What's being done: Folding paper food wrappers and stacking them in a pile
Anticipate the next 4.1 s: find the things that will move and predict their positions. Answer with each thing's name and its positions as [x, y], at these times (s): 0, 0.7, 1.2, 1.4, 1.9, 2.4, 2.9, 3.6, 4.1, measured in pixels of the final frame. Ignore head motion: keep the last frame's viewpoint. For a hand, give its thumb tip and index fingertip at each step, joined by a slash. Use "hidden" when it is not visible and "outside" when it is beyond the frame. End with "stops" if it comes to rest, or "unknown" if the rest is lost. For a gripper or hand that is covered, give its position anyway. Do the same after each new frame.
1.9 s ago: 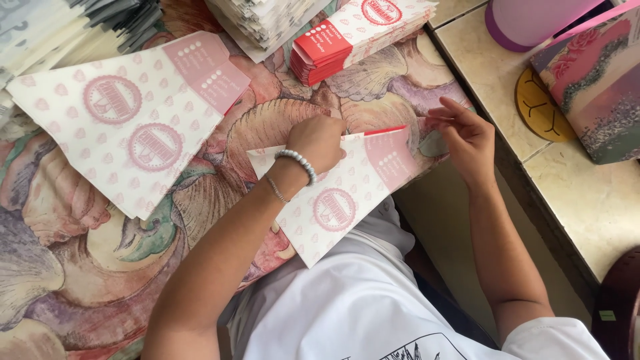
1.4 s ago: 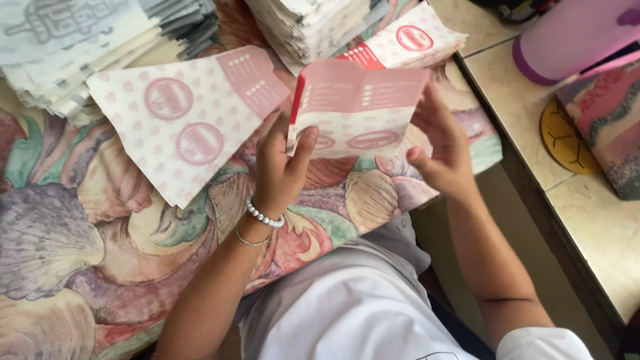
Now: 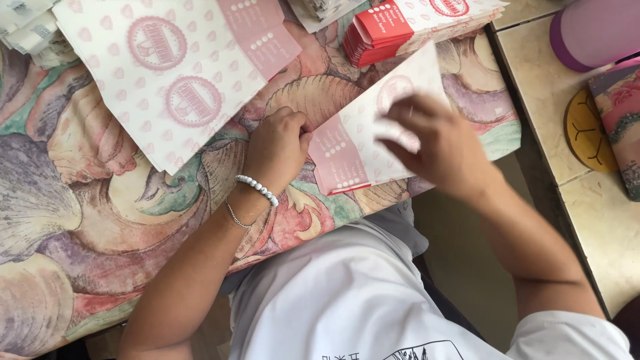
red and white paper food wrapper: [382, 130] [391, 129] [395, 129] [392, 128] [396, 132] [405, 152] [401, 148] stops
left hand: [308, 135]/[306, 136] [306, 124]/[313, 119] [326, 137]/[331, 130] [308, 129]/[311, 110] [314, 130]/[324, 126] [331, 184]/[332, 180] stops
right hand: [375, 139]/[377, 115] [340, 204]/[334, 186] [330, 211]/[330, 181] [326, 218]/[330, 181] [328, 224]/[336, 184] [351, 226]/[355, 200] [360, 178]/[357, 177] [385, 175]/[384, 173] [376, 176]/[375, 176]

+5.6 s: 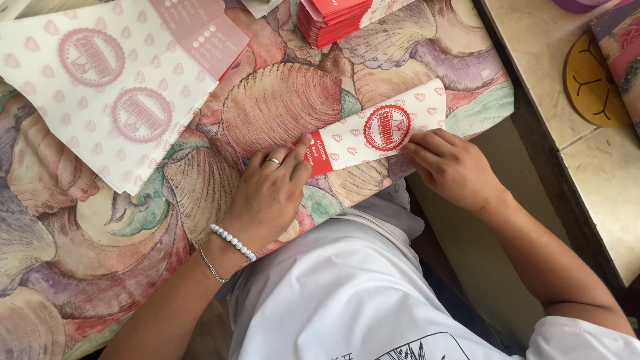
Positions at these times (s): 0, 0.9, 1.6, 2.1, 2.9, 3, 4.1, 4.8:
left hand: [300, 179]/[300, 173] [302, 190]/[321, 164] [312, 186]/[335, 170] [312, 183]/[325, 172] [312, 176]/[324, 170] [315, 175]/[324, 168] [318, 177]/[342, 168] [318, 178]/[348, 168]
right hand: [410, 152]/[405, 147] [374, 122]/[363, 115] [401, 151]/[388, 153] [423, 150]/[415, 148] [411, 160]/[393, 156] [399, 169]/[387, 157] [393, 161]/[386, 153] [450, 87]/[438, 80]

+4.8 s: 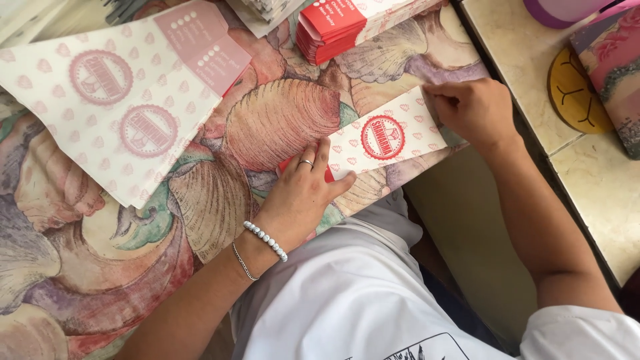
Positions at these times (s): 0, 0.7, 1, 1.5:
red and white paper food wrapper: [368, 142] [368, 146] [368, 146] outside
left hand: [320, 188]/[349, 178] [286, 195]/[307, 167] [310, 178]/[320, 153] [333, 17]/outside
right hand: [443, 99]/[432, 93] [406, 165]/[400, 160] [417, 117]/[430, 105] outside

